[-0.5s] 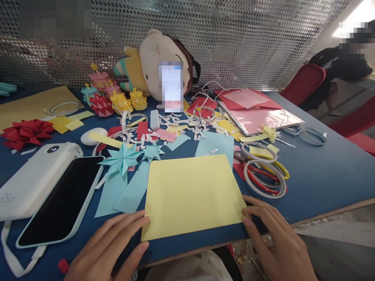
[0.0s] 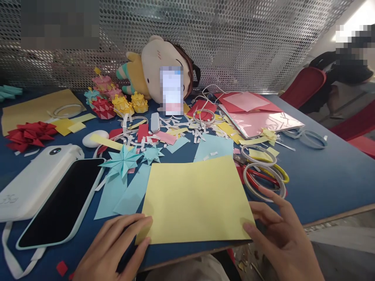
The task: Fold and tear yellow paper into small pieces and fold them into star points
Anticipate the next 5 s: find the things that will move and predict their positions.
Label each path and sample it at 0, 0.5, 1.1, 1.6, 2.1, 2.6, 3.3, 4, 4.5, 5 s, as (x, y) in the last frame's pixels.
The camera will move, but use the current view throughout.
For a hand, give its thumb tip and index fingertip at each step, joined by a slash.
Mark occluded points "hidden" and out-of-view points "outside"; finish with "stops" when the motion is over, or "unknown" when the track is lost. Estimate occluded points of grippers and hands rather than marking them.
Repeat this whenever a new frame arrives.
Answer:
yellow paper sheet: (196, 200) (191, 200) (183, 206) (184, 203) (186, 202) (188, 198) (188, 200) stops
left hand: (143, 237)/(149, 221) (196, 248)/(206, 244) (233, 236)/(234, 234) (230, 231)/(244, 229) (224, 234)/(237, 234) (169, 240)/(193, 242) (96, 265)/(137, 252) (95, 266)/(130, 258) (105, 254)/(129, 261) (129, 231)/(138, 218)
right hand: (249, 216)/(252, 191) (239, 217)/(233, 204) (246, 222)/(237, 223) (248, 211)/(236, 215) (247, 210)/(236, 215) (245, 212)/(236, 216) (244, 212)/(236, 216) (162, 241)/(148, 232) (204, 237)/(182, 224) (244, 218)/(231, 200)

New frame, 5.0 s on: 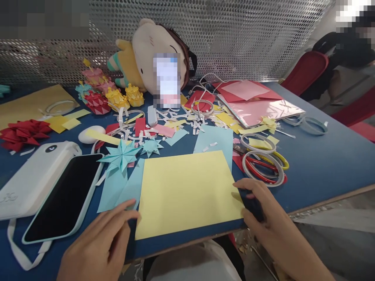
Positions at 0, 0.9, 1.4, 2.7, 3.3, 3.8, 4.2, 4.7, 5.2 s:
yellow paper sheet: (189, 192) (189, 192) (197, 190) hidden hidden hidden hidden (205, 214) (204, 209)
left hand: (132, 222)/(140, 210) (147, 217)/(147, 201) (144, 213)/(133, 192) unknown
right hand: (244, 205)/(231, 188) (234, 196)/(227, 185) (234, 188)/(235, 176) unknown

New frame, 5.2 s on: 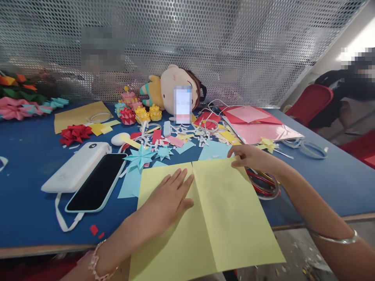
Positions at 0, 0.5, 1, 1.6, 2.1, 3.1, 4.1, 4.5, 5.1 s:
yellow paper sheet: (204, 212) (205, 214) (210, 204) (211, 203) (210, 203) (210, 204) (216, 205) (246, 196) (244, 188)
yellow paper half sheet: hidden hidden hidden hidden hidden hidden hidden (177, 197) (179, 185)
left hand: (190, 200)/(193, 179) (192, 201)/(196, 182) (199, 213)/(201, 189) (202, 217)/(206, 192) (200, 217)/(205, 193) (198, 218)/(206, 191) (198, 219)/(211, 198) (212, 246)/(226, 223) (202, 247)/(217, 208)
right hand: (226, 163)/(225, 158) (232, 165)/(233, 159) (236, 157)/(236, 148) (252, 162)/(250, 150) (259, 176)/(254, 168) (280, 221)/(277, 211) (268, 203)/(270, 198) (280, 209)/(284, 202) (271, 206)/(274, 201)

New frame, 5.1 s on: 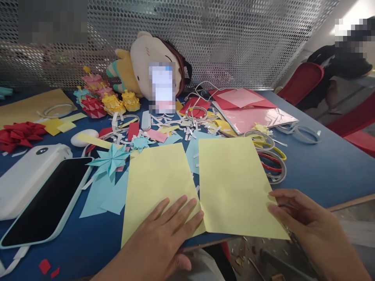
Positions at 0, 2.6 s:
yellow paper sheet: (236, 186) (265, 190)
yellow paper half sheet: (161, 189) (231, 59)
left hand: (189, 257)/(205, 215) (242, 100)/(243, 97)
right hand: (265, 207)/(267, 198) (314, 215)/(304, 212)

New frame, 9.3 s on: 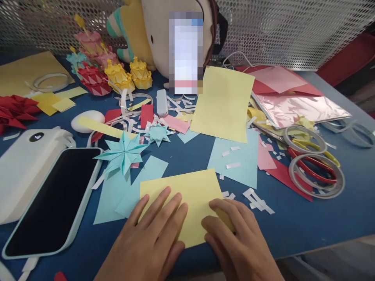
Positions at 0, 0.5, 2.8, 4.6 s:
yellow paper sheet: (183, 208) (183, 211) (184, 217) hidden
left hand: (176, 232)/(188, 208) (138, 242)/(170, 221) unknown
right hand: (215, 225)/(205, 229) (236, 225)/(218, 225) (240, 237)/(220, 223) unknown

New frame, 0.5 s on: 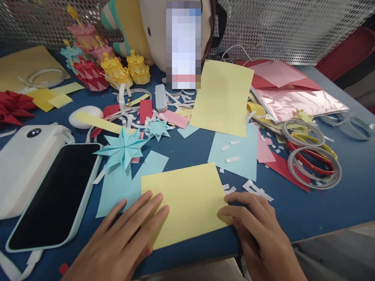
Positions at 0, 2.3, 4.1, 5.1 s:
right hand: (236, 216)/(219, 216) (240, 226)/(221, 213) unknown

